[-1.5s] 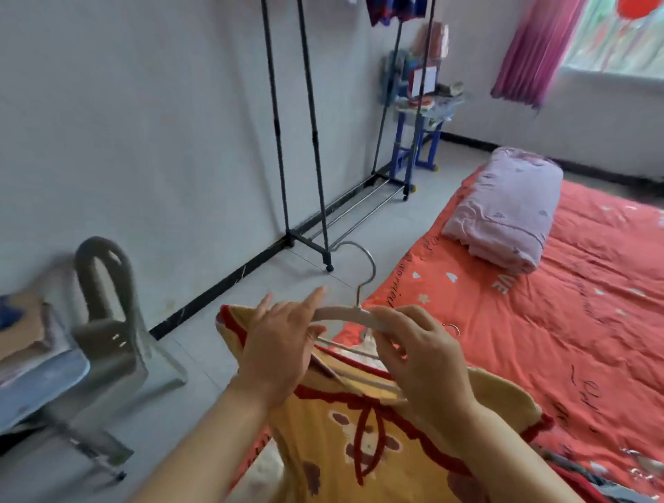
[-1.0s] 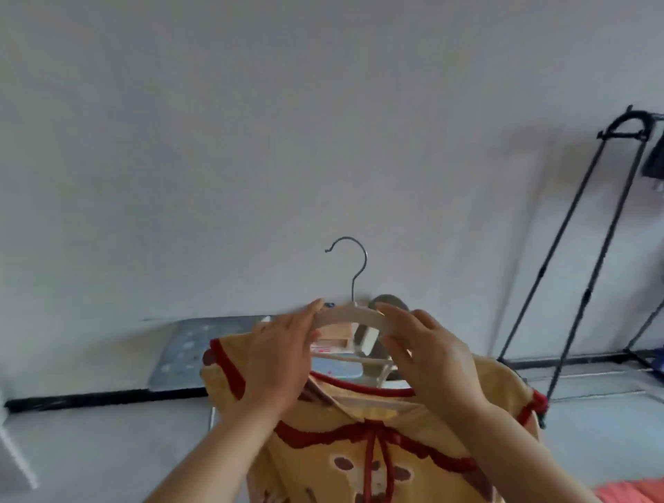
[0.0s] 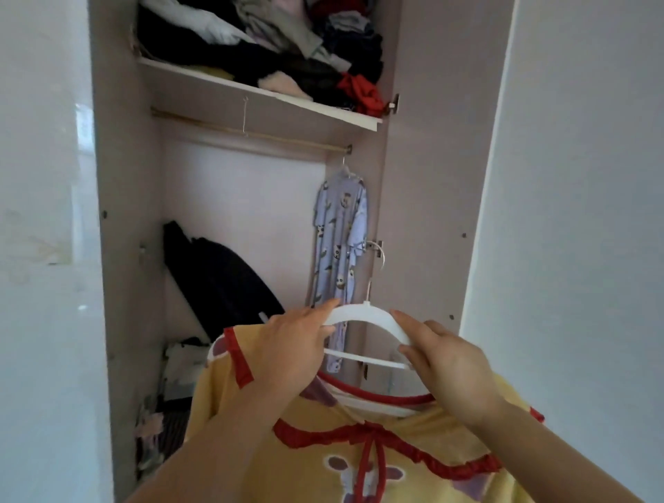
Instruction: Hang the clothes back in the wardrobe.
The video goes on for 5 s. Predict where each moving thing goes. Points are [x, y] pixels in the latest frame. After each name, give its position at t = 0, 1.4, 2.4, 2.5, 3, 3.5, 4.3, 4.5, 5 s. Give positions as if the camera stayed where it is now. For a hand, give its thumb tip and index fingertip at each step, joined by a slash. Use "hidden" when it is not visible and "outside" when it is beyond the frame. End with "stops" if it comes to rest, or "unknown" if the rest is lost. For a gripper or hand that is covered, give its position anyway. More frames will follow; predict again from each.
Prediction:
yellow nightdress with red trim on hanger: [363, 456] [327, 240] [326, 205] [329, 209] [328, 220] [327, 241] [327, 241] [327, 241] hidden
left hand: [329, 315]/[338, 285] [311, 198]/[312, 189] [319, 189]/[318, 177] [319, 193]/[317, 182] [323, 204]/[322, 193] [328, 251]/[328, 239] [372, 391]/[379, 377] [405, 474]/[422, 455] unknown
right hand: [399, 342]/[388, 306] [334, 200]/[330, 188] [337, 163]/[336, 163] [338, 170]/[336, 166] [336, 186]/[336, 179] [336, 267]/[334, 259] [388, 412]/[401, 398] outside/[447, 497] unknown

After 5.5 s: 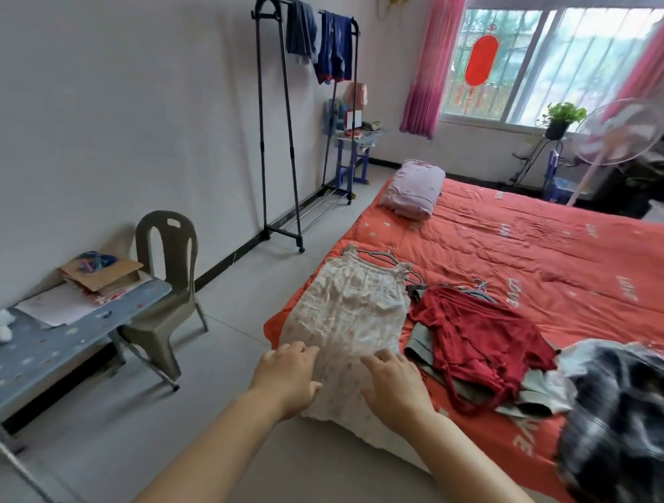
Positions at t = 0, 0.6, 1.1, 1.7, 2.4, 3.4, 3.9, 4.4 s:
white sleeveless dress on hanger: [348, 332] [348, 332] [348, 332] [358, 339] [365, 307] [97, 342] outside hidden
left hand: [324, 374]/[318, 340] [355, 276]/[353, 263] [364, 249]/[362, 243] [367, 263]/[366, 258] [363, 232]/[362, 223] outside unknown
right hand: [360, 380]/[356, 350] [381, 287]/[384, 274] [386, 259]/[388, 253] [395, 257]/[394, 253] [379, 233]/[377, 227] [4, 174]/outside unknown

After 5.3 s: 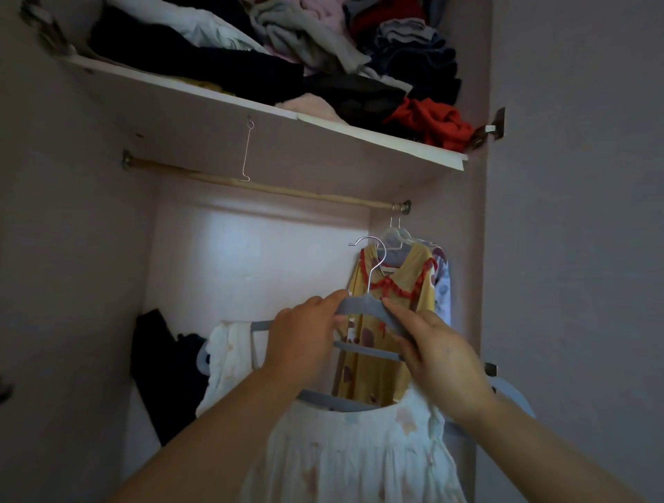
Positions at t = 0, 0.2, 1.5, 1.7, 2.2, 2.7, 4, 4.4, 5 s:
white sleeveless dress on hanger: [348, 456] [356, 412] [380, 307] [379, 315] [369, 369] stops
left hand: [338, 307]/[345, 275] [343, 285]/[347, 262] [365, 257]/[367, 241] [365, 269]/[366, 254] [350, 335]/[350, 319] [345, 471]/[342, 445] unknown
right hand: [392, 331]/[381, 292] [384, 300]/[375, 271] [385, 242]/[379, 228] [379, 243]/[376, 230] [366, 333]/[362, 318] [383, 501]/[387, 467] unknown

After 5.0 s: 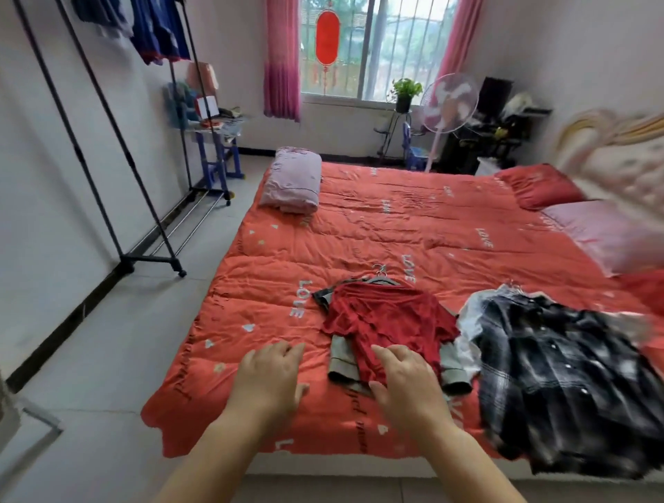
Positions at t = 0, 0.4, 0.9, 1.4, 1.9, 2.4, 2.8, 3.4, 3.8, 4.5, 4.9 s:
red top on hanger: [389, 322] [389, 322] [389, 322] [389, 322] [385, 326] [390, 292] [371, 257] outside hidden hidden hidden
left hand: [314, 372]/[308, 327] [375, 302]/[375, 274] [410, 265]/[401, 250] [389, 273]/[382, 266] [376, 280]/[373, 276] [377, 261]/[381, 249] [347, 231]/[349, 211] outside unknown
right hand: [366, 373]/[369, 335] [413, 305]/[419, 281] [432, 268]/[430, 254] [407, 273]/[405, 267] [388, 280]/[386, 277] [393, 265]/[388, 247] [374, 229]/[365, 202] [83, 407]/outside unknown

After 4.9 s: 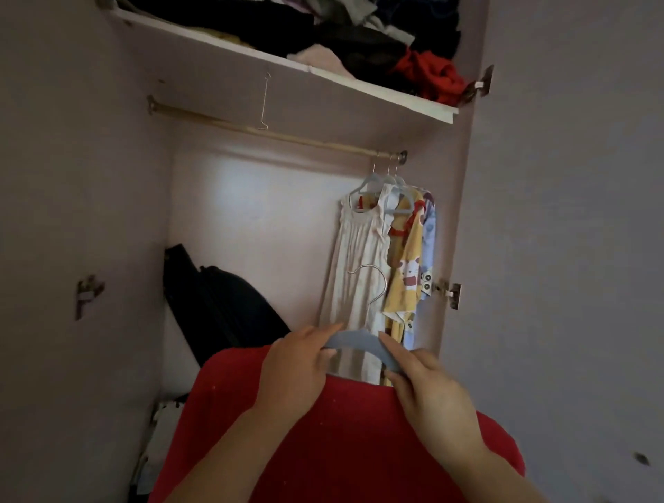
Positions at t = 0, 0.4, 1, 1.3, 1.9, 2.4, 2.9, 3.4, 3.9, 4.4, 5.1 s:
red top on hanger: [342, 441] [341, 335] [354, 248] [359, 226] [355, 227] [357, 241] [357, 241] [357, 241] hidden hidden hidden
left hand: [330, 344]/[341, 313] [329, 269]/[334, 251] [340, 201]/[345, 192] [347, 185]/[346, 171] [347, 204]/[345, 189] [338, 255]/[336, 239] [337, 363]/[331, 348] [365, 471]/[365, 438] unknown
right hand: [386, 380]/[379, 335] [365, 290]/[361, 263] [369, 206]/[361, 187] [373, 180]/[366, 167] [364, 187]/[361, 172] [352, 256]/[348, 242] [365, 367]/[364, 349] outside/[447, 483] unknown

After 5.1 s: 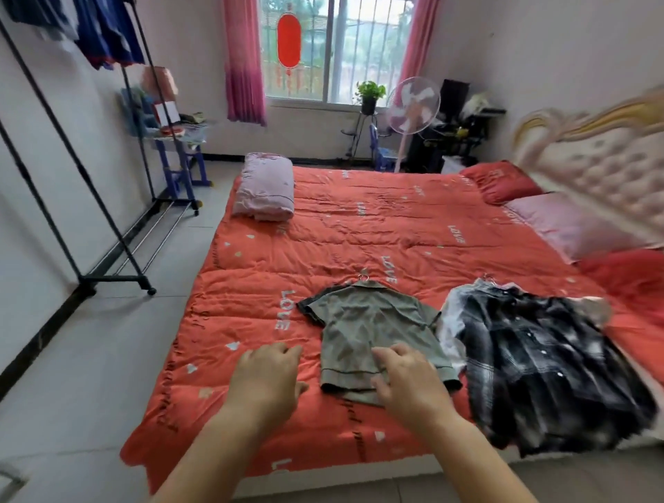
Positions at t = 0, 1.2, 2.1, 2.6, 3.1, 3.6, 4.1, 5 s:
olive green shirt on hanger: [373, 337] [373, 337] [379, 328] [381, 321] [372, 278] [323, 269] outside hidden
left hand: [313, 372]/[305, 337] [384, 278]/[376, 266] [369, 304]/[357, 285] [368, 295]/[358, 275] [355, 269]/[336, 245] [305, 255]/[249, 232] unknown
right hand: [370, 369]/[367, 339] [413, 285]/[408, 279] [381, 304]/[385, 288] [384, 297]/[385, 278] [375, 261]/[370, 235] [323, 248]/[302, 202] unknown

